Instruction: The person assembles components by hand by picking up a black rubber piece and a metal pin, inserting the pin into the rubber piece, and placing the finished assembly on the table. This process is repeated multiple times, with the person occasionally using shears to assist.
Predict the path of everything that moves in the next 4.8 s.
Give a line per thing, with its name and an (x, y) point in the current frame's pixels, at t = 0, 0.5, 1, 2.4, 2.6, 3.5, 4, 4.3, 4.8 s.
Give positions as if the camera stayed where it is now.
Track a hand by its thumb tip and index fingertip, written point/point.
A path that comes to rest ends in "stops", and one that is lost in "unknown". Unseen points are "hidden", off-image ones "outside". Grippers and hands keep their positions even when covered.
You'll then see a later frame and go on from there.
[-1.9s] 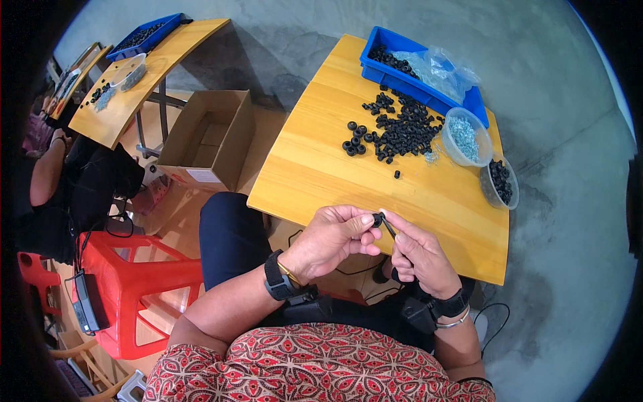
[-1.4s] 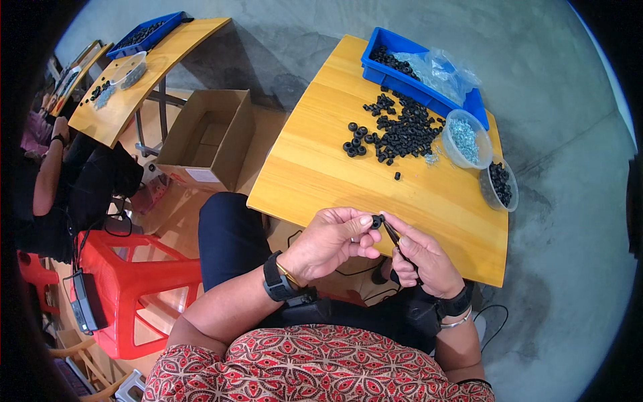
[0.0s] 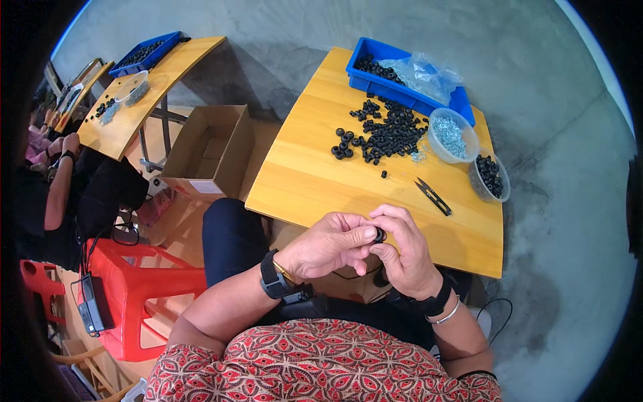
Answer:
round black rubber piece: (379, 235) (390, 232) (383, 253) (388, 229) (388, 230) hidden hidden hidden hidden
left hand: (367, 223)/(381, 231) (380, 246)/(384, 205) (404, 289)/(408, 231) (380, 227)/(386, 229) (380, 227)/(384, 232) (346, 194)/(355, 194) (347, 196)/(358, 196) stops
right hand: (371, 248)/(373, 220) (373, 251)/(380, 221) (371, 268)/(376, 250) (394, 236)/(398, 232) (389, 241)/(393, 227) (398, 169)/(402, 169) (400, 159)/(399, 157) (387, 158)/(385, 150) (359, 164)/(366, 159)

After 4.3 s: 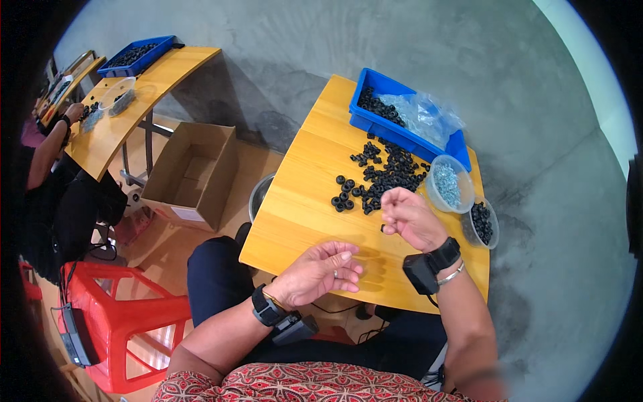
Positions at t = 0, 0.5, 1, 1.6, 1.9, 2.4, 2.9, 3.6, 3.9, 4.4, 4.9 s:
round black rubber piece: hidden (355, 212) (352, 269) (342, 266) (343, 267) (339, 269) (352, 273) (371, 311) (368, 310) (360, 309) (362, 319)
small silver metal pin: hidden hidden hidden hidden hidden hidden hidden (393, 327) (393, 335) (386, 338) (383, 336)
left hand: (344, 253)/(357, 251) (343, 252)/(359, 250) (345, 258)/(358, 265) (338, 256)/(352, 263) (339, 255)/(351, 262) (334, 258)/(349, 265) (343, 259)/(367, 266) (368, 300)/(391, 302) (365, 299)/(387, 297) (358, 296)/(378, 299) (365, 329)/(372, 311)
right hand: (387, 211)/(386, 203) (357, 214)/(364, 208) (357, 274)/(359, 262) (439, 219)/(438, 213) (433, 218)/(432, 216) (432, 221)/(430, 216) (437, 301)/(438, 298) (397, 332)/(405, 326) (395, 339)/(403, 333) (388, 345)/(395, 338) (388, 342)/(394, 336)

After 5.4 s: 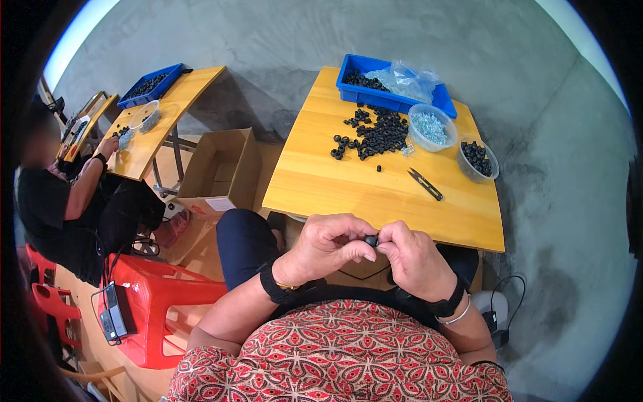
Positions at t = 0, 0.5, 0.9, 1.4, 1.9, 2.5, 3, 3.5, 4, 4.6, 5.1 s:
round black rubber piece: (371, 240) (373, 245) (369, 240) (356, 226) (366, 230) (370, 228) stops
small silver metal pin: (378, 242) (375, 242) (372, 241) (358, 226) (368, 230) hidden hidden hidden hidden hidden hidden
small black cylindrical insert: hidden hidden hidden hidden (393, 225) (396, 221) (389, 228) (382, 230) stops
left hand: (372, 252)/(373, 237) (371, 250)/(376, 243) (364, 242)/(373, 240) (345, 222)/(359, 223) (357, 227)/(368, 226) (362, 228)/(373, 225) (365, 229)/(375, 224) (362, 228)/(374, 225) (363, 230)/(374, 229) (368, 235)/(374, 231) (367, 233)/(376, 230)
right hand: (382, 247)/(387, 241) (385, 251)/(392, 246) (383, 235)/(388, 229) (402, 224)/(390, 224) (396, 230)/(381, 210) (399, 224)/(393, 216) (393, 233)/(394, 220) (386, 236)/(390, 227) (383, 237)/(384, 231) (381, 234)/(384, 228) (384, 233)/(389, 227)

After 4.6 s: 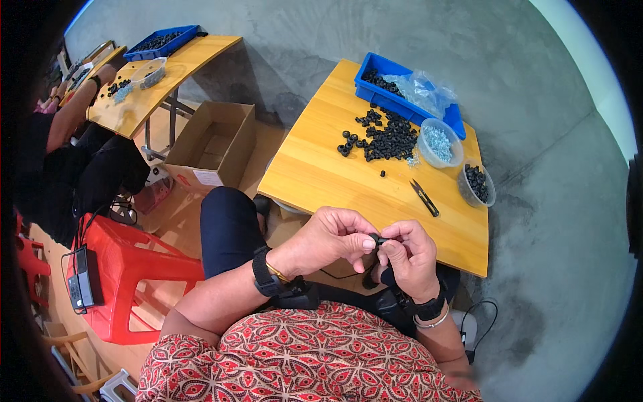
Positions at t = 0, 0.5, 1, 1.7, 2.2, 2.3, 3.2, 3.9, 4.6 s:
left hand: (371, 241)/(376, 238) (370, 239)/(378, 237) (370, 242)/(378, 238) (372, 231)/(380, 239) (372, 225)/(385, 234) (371, 225)/(385, 232) (367, 224)/(380, 225) (365, 222)/(375, 226) (369, 226)/(375, 229)
right hand: (383, 242)/(386, 236) (386, 242)/(392, 237) (381, 245)/(390, 245) (383, 242)/(383, 238) (388, 242)/(371, 220) (388, 242)/(371, 219) (385, 230)/(390, 226) (390, 226)/(389, 231) (383, 228)/(386, 232)

